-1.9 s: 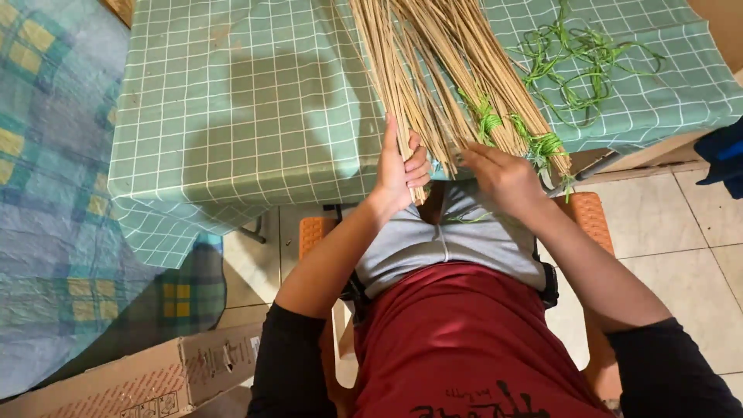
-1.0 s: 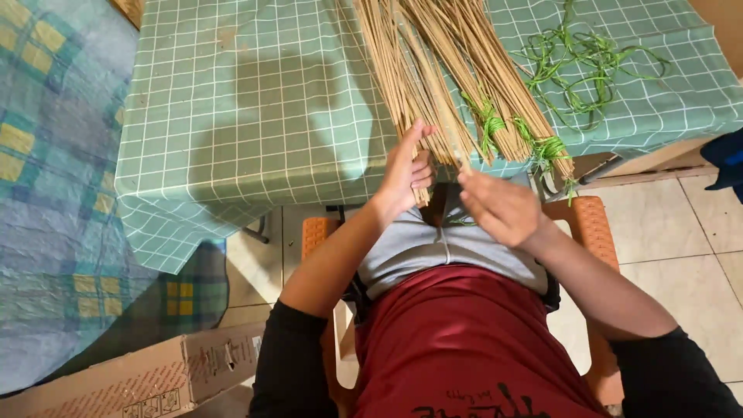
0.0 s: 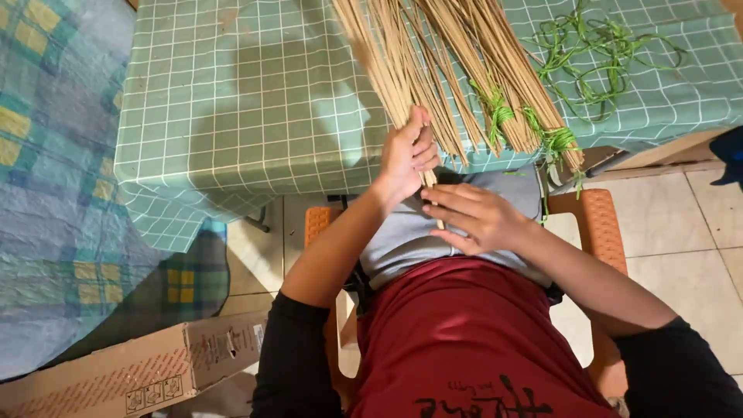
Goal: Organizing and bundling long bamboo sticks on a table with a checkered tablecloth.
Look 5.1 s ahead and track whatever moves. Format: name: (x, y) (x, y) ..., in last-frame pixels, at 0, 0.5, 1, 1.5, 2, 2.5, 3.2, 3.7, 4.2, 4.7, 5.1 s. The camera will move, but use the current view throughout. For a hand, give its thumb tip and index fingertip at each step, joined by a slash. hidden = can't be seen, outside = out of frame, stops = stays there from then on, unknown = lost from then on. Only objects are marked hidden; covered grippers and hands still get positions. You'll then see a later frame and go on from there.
bundle of long bamboo sticks: (385, 58) (406, 58) (390, 55) (390, 56) (393, 57) (395, 60) (387, 58) (380, 61) (375, 65) (352, 66) (363, 69)
single bamboo stick: hidden hidden (449, 70) (450, 70) (454, 88) (412, 89) hidden hidden hidden hidden hidden
single bamboo stick: hidden hidden hidden hidden hidden hidden hidden hidden hidden (402, 127) (443, 118)
left hand: (410, 107)/(428, 123) (406, 110)/(432, 144) (387, 101)/(414, 135) (390, 103)/(416, 136) (400, 105)/(433, 123) (431, 114)/(437, 149) (435, 116)/(419, 150) (423, 110)/(411, 148) (427, 113)/(416, 155) (406, 98)/(397, 141) (411, 102)/(401, 144)
right hand: (431, 230)/(426, 211) (434, 207)/(450, 197) (459, 187)/(451, 156) (480, 157)/(475, 149) (496, 186)/(484, 171) (446, 202)/(441, 196) (437, 201)/(444, 187) (465, 178)/(474, 181) (438, 213)/(453, 202) (445, 209)/(428, 205) (478, 194)/(465, 182)

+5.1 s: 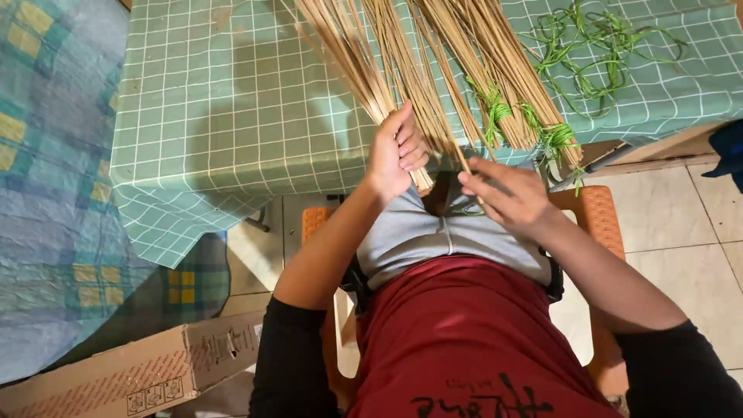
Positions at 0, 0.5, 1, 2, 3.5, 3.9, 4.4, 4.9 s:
bundle of long bamboo sticks: (356, 67) (381, 64) (379, 66) (405, 71) (335, 141) (330, 130) (339, 124) (354, 98)
length of green plastic string: hidden hidden hidden hidden (602, 86) (587, 77) (625, 80) (544, 114)
single bamboo stick: (439, 116) (402, 102) hidden hidden hidden hidden hidden hidden
left hand: (406, 100)/(397, 142) (427, 112)/(418, 142) (427, 111)/(416, 136) (459, 134)/(470, 179) (432, 137)/(446, 138) (423, 134)/(433, 139) (433, 146)/(451, 154) (461, 180)/(475, 185)
right hand: (474, 193)/(462, 180) (443, 196)/(431, 204) (436, 212)/(428, 195) (448, 197)/(455, 172) (515, 163)/(513, 137) (578, 125)/(577, 117) (633, 78)/(627, 72) (523, 136)/(510, 141)

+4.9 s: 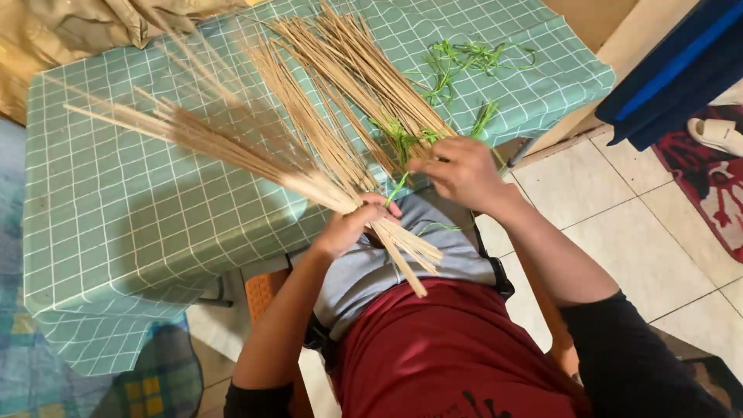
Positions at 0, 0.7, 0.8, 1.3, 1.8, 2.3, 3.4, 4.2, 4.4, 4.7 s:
bundle of long bamboo sticks: (261, 165) (244, 157) (247, 159) (239, 158) (199, 197) (227, 206) (232, 213) (232, 201) (233, 188) (241, 192)
length of green plastic string: (427, 142) (414, 157) (409, 161) (410, 169) (429, 153) (373, 189) (376, 185) (400, 158) (396, 171) (402, 171)
left hand: (384, 213)/(399, 213) (362, 187)/(362, 184) (368, 189)/(372, 187) (359, 192)/(367, 195) (317, 169)/(331, 174) (344, 184)/(356, 185) (351, 182)/(365, 182) (345, 178)/(357, 165) (356, 179)/(369, 167) (369, 179)/(385, 182)
right hand: (424, 161)/(414, 168) (457, 132)/(444, 117) (395, 174)/(380, 158) (415, 168)/(420, 178) (455, 127)/(469, 145) (393, 175)/(374, 167) (388, 190)/(383, 171) (381, 212)/(405, 153) (386, 220)/(398, 182) (404, 206)/(410, 178)

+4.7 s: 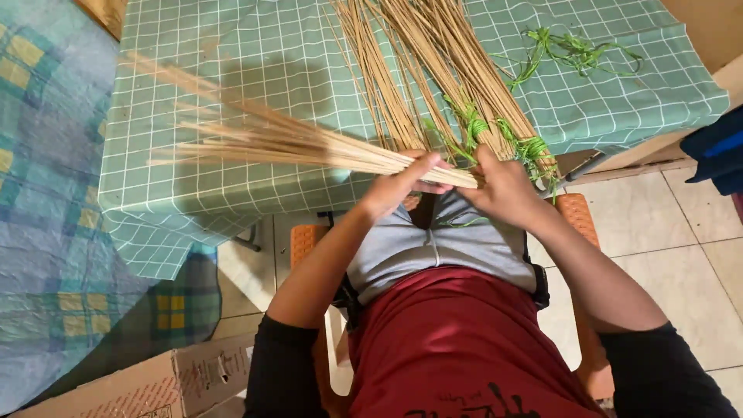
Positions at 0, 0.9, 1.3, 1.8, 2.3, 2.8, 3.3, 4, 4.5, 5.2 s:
bundle of long bamboo sticks: (308, 143) (295, 150) (291, 151) (306, 154) (342, 167) (329, 160) (314, 134) (306, 143) (277, 149) (285, 141)
length of green plastic string: (470, 157) (487, 147) (491, 157) (532, 148) (462, 147) (433, 147) (452, 146) (431, 176) (409, 162) (432, 190)
left hand: (437, 156)/(450, 164) (423, 147)/(422, 156) (412, 137)/(412, 147) (391, 125)/(388, 133) (439, 156)/(435, 165) (430, 147)/(431, 157) (420, 152)/(429, 123) (400, 160)/(408, 182) (398, 136)/(404, 148) (415, 180)/(419, 194)
right hand: (458, 193)/(473, 167) (491, 144)/(484, 145) (496, 162)/(490, 166) (576, 108)/(561, 101) (461, 176)/(471, 154) (442, 187)/(440, 194) (476, 151)/(471, 154) (469, 118)/(462, 123) (462, 180)/(449, 185) (474, 103)/(462, 112)

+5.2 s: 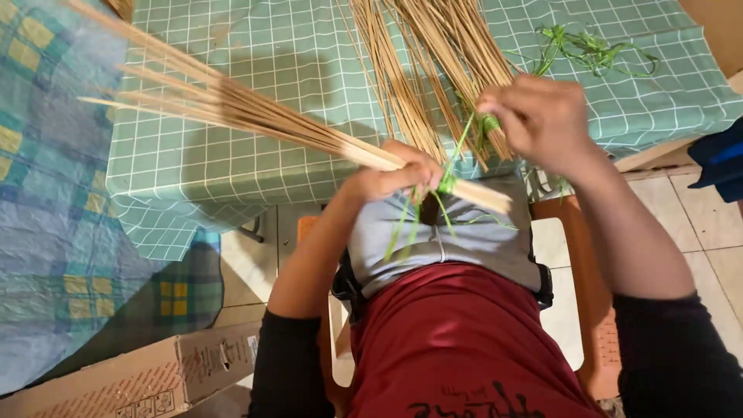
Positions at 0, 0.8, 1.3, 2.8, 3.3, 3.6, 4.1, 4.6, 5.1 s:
bundle of long bamboo sticks: (300, 129) (275, 143) (288, 131) (312, 127) (308, 133) (301, 141) (298, 119) (297, 137) (294, 147)
length of green plastic string: (445, 183) (421, 146) (433, 171) (440, 183) (444, 178) (441, 163) (440, 171) (445, 156) (446, 147)
left hand: (429, 173)/(432, 188) (410, 127)/(420, 131) (424, 154)/(420, 171) (422, 167)/(415, 188) (422, 158)/(425, 181) (424, 134)/(432, 155) (428, 149)/(433, 134) (430, 148)/(422, 147) (424, 143)/(418, 150)
right hand: (492, 96)/(479, 106) (463, 177)/(450, 175) (431, 237)/(442, 242) (465, 172)/(457, 173) (440, 195)/(438, 195) (451, 174)/(447, 172) (447, 160)/(449, 157) (463, 138)/(461, 136) (461, 126)/(463, 125)

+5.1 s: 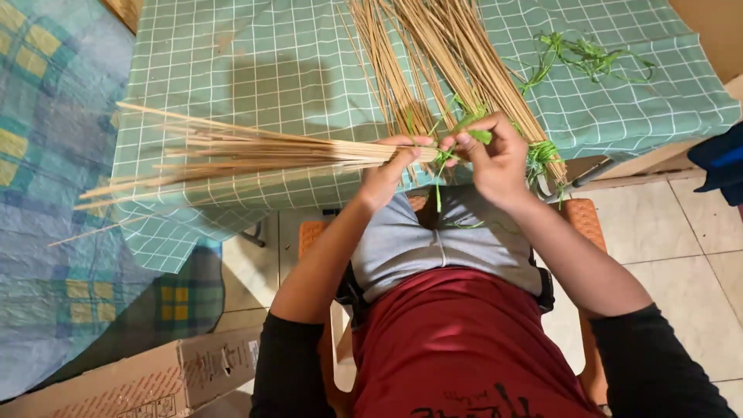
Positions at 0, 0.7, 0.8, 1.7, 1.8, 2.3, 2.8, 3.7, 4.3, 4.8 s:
bundle of long bamboo sticks: (296, 152) (297, 145) (297, 147) (296, 147) (295, 148) (302, 154) (309, 143) (307, 162) (302, 115) (315, 96)
length of green plastic string: (447, 152) (447, 151) (448, 150) (441, 143) (440, 143) (441, 150) (449, 173) (450, 166) (436, 165) (425, 175)
left hand: (424, 148)/(418, 154) (428, 139)/(416, 130) (422, 141)/(413, 136) (431, 145)/(419, 128) (434, 145)/(424, 136) (440, 161)/(438, 145) (446, 161)/(448, 164) (461, 164)/(458, 170) (422, 131)/(410, 134) (416, 123)/(403, 126)
right hand: (462, 131)/(464, 130) (442, 154)/(448, 143) (441, 151)/(446, 140) (446, 143)/(463, 137) (448, 146)/(460, 140) (448, 154)/(455, 140) (455, 167)/(448, 163) (456, 164)/(459, 151) (456, 172)/(453, 159) (451, 192)/(438, 175)

